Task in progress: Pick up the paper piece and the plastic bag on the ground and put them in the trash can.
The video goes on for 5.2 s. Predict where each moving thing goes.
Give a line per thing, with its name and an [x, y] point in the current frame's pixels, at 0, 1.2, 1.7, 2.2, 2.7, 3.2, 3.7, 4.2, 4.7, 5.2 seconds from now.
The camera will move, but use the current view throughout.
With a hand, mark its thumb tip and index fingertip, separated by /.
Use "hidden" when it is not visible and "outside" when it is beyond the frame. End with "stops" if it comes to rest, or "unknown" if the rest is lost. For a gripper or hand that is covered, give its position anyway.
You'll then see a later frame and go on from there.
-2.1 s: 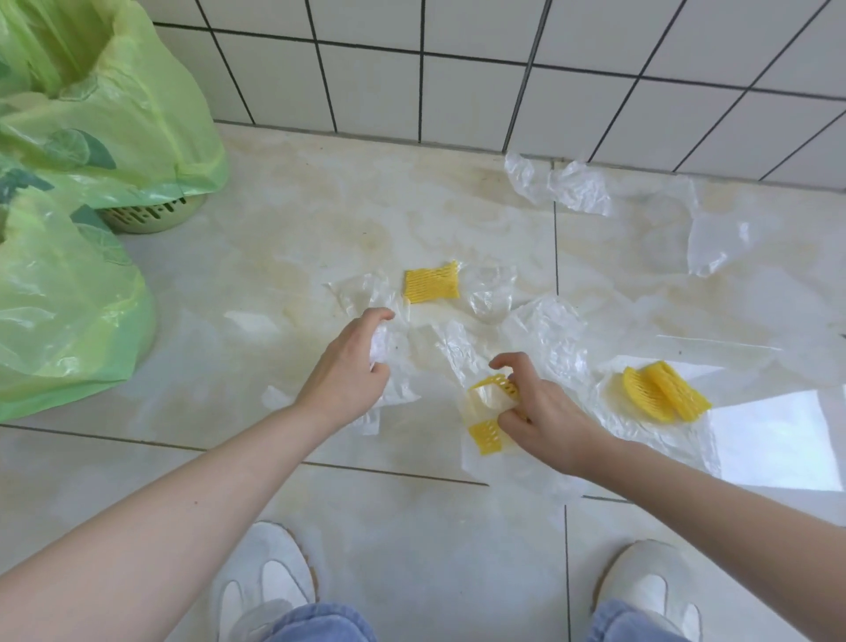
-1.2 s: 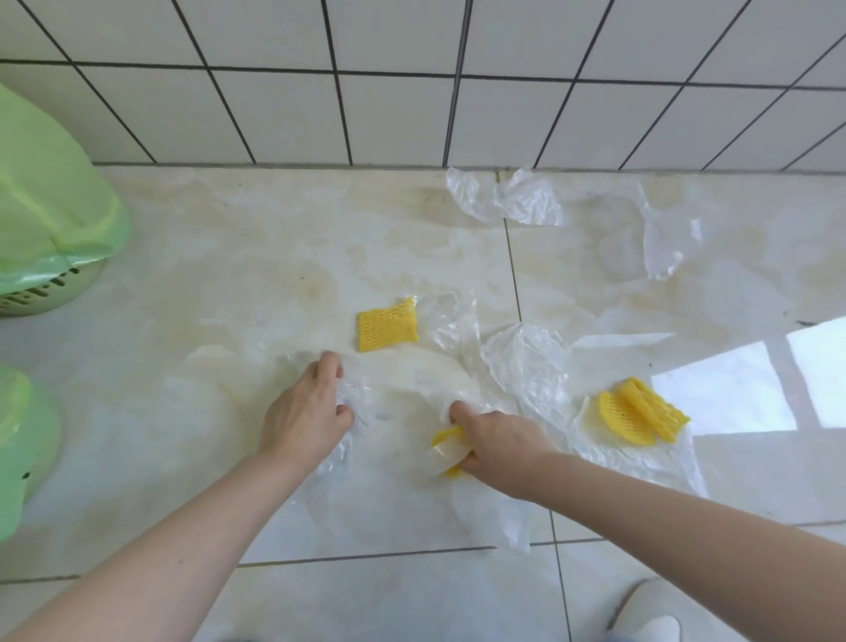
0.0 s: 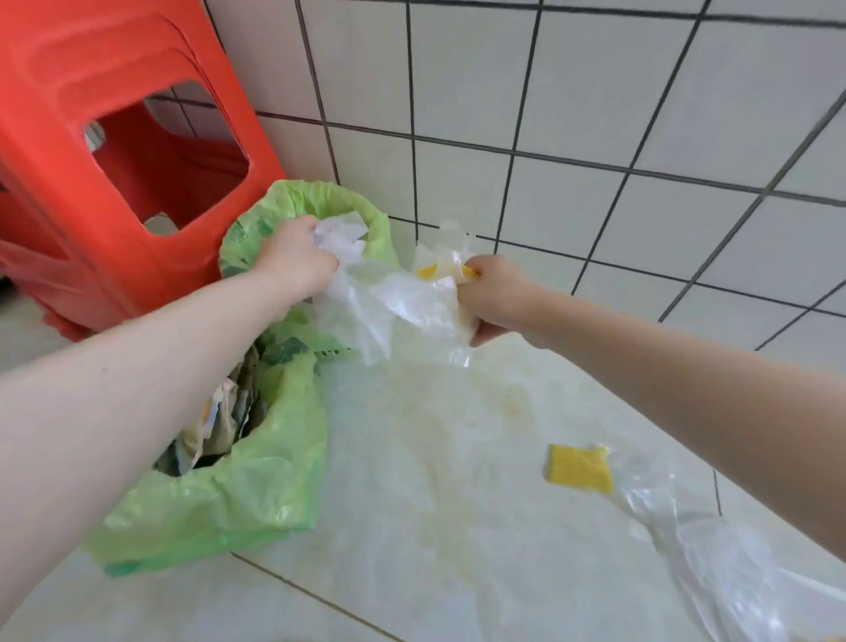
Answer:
clear plastic bag: [354, 285] [312, 264] [324, 266] [342, 269] hidden hidden hidden hidden hidden hidden
clear plastic wrap with yellow foam net: [443, 285] [343, 262] hidden hidden hidden hidden hidden hidden hidden hidden
yellow foam net sleeve: [579, 467] [579, 467] [579, 467] [579, 467] [589, 464] [558, 516] [636, 501] [640, 465] [706, 411] [670, 428]
small clear plastic wrap: [645, 487] [645, 487] [645, 487] [645, 487] [645, 487] [645, 487] [665, 497] [662, 483] hidden hidden
large clear plastic bag: [727, 569] [727, 569] [727, 569] [727, 569] [746, 569] [794, 599] [735, 581] outside outside outside
crumpled clear plastic wrap: [715, 386] [715, 386] [715, 386] [715, 386] [715, 386] [715, 386] [715, 386] [715, 386] [739, 393] [695, 422]
left hand: [326, 255]/[320, 230] [276, 256]/[309, 251] [392, 252]/[404, 249] [547, 473]/[560, 474] [584, 498]/[608, 458] [542, 508]/[559, 517] [636, 508]/[649, 472] [636, 472]/[637, 463] [700, 411]/[705, 403] [662, 423]/[666, 413]
right hand: [467, 291]/[453, 298] [347, 254]/[340, 232] [446, 266]/[438, 263] [717, 509]/[702, 505] [743, 598]/[760, 597] outside [736, 605]/[766, 584] [824, 511]/[805, 504] outside outside

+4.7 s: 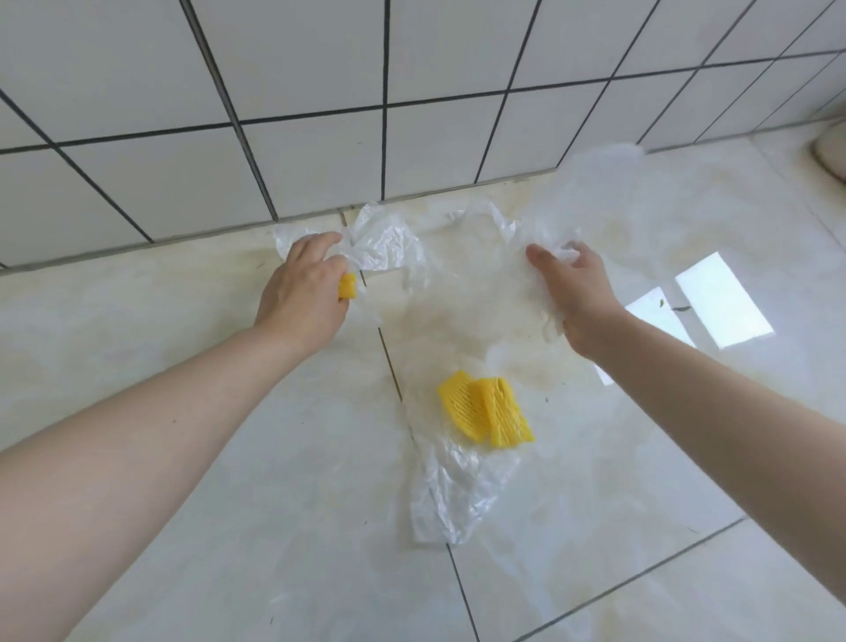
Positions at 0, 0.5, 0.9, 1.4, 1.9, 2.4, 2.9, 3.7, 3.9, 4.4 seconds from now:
yellow foam net sleeve: [346, 286] [333, 318] [328, 311] [409, 356] [383, 363] [480, 492] [386, 467] outside hidden outside
large clear plastic bag: [575, 218] [543, 339] [572, 308] [572, 390] [575, 388] [566, 374] [518, 417] outside outside outside
crumpled clear plastic wrap: [377, 242] [362, 292] [365, 298] [429, 336] [412, 366] [491, 519] [417, 467] outside outside outside
thin clear plastic bag: [489, 232] [503, 273] [558, 285] hidden hidden hidden hidden hidden hidden hidden
folded yellow foam nets: [485, 410] [485, 410] [485, 410] [465, 412] [485, 414] [518, 407] [487, 422] outside outside hidden
flat clear plastic bag: [456, 483] [456, 483] [456, 483] [456, 483] [456, 483] [474, 463] [417, 477] outside outside outside
left hand: [333, 292]/[338, 278] [316, 323]/[316, 308] [328, 320]/[327, 300] [391, 362]/[407, 336] [371, 378]/[402, 331] [491, 512]/[483, 451] [383, 479]/[400, 436] outside outside outside
right hand: [532, 245]/[544, 253] [542, 310]/[538, 296] [577, 295]/[581, 274] [478, 417]/[517, 391] [500, 409]/[520, 413] [541, 410]/[556, 417] [508, 424]/[510, 389] outside outside outside

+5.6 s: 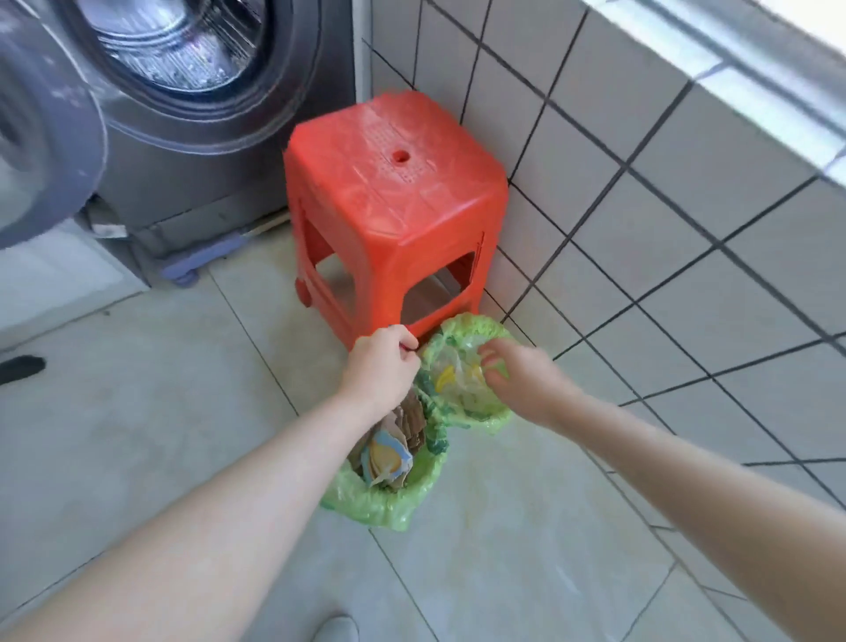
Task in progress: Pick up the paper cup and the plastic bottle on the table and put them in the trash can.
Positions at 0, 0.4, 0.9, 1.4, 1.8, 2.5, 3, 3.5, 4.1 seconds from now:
left hand: [412, 354]/[420, 347] outside unknown
right hand: [491, 366]/[479, 350] outside unknown

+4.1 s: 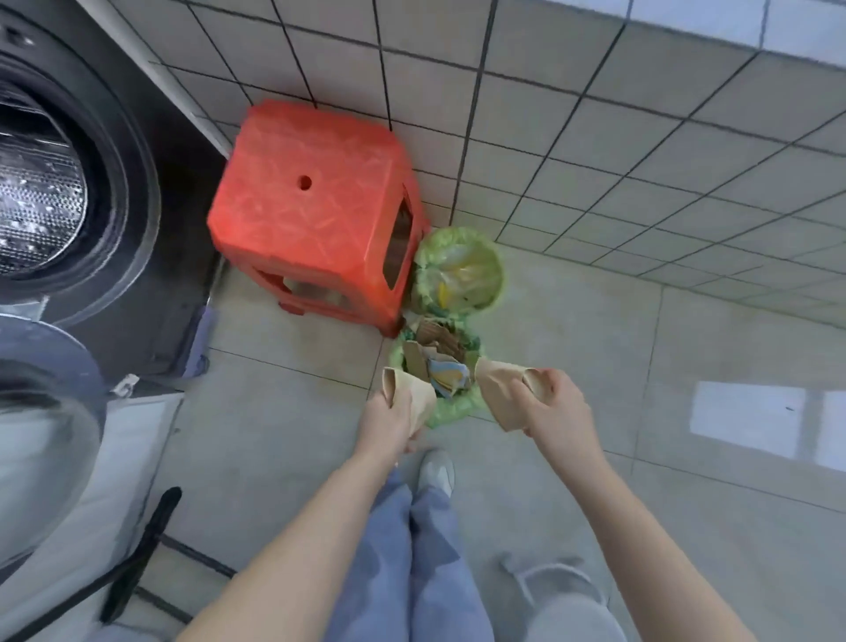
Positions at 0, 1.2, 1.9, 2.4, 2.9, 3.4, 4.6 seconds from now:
crushed brown paper cup: [410, 397] [422, 376] hidden hidden hidden hidden hidden
crushed brown paper cup: [509, 392] [446, 372] hidden hidden hidden hidden hidden
left hand: [402, 388]/[409, 394] [419, 375]/[409, 372] [290, 382]/[293, 374] outside unknown
right hand: [510, 379]/[520, 374] [462, 386]/[463, 375] [300, 362]/[290, 352] outside unknown

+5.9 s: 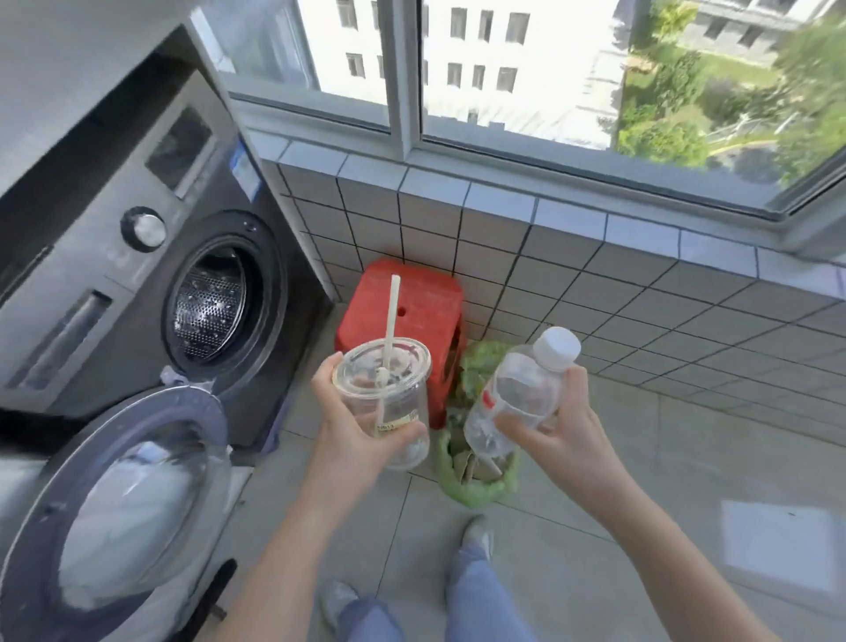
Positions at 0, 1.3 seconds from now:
clear plastic cup with straw: [387, 400] [488, 361]
plastic bottle with red label: [520, 393] [533, 365]
left hand: [426, 432]/[357, 354] [498, 371]/[483, 348]
right hand: [500, 417]/[531, 370] [517, 369]/[546, 358]

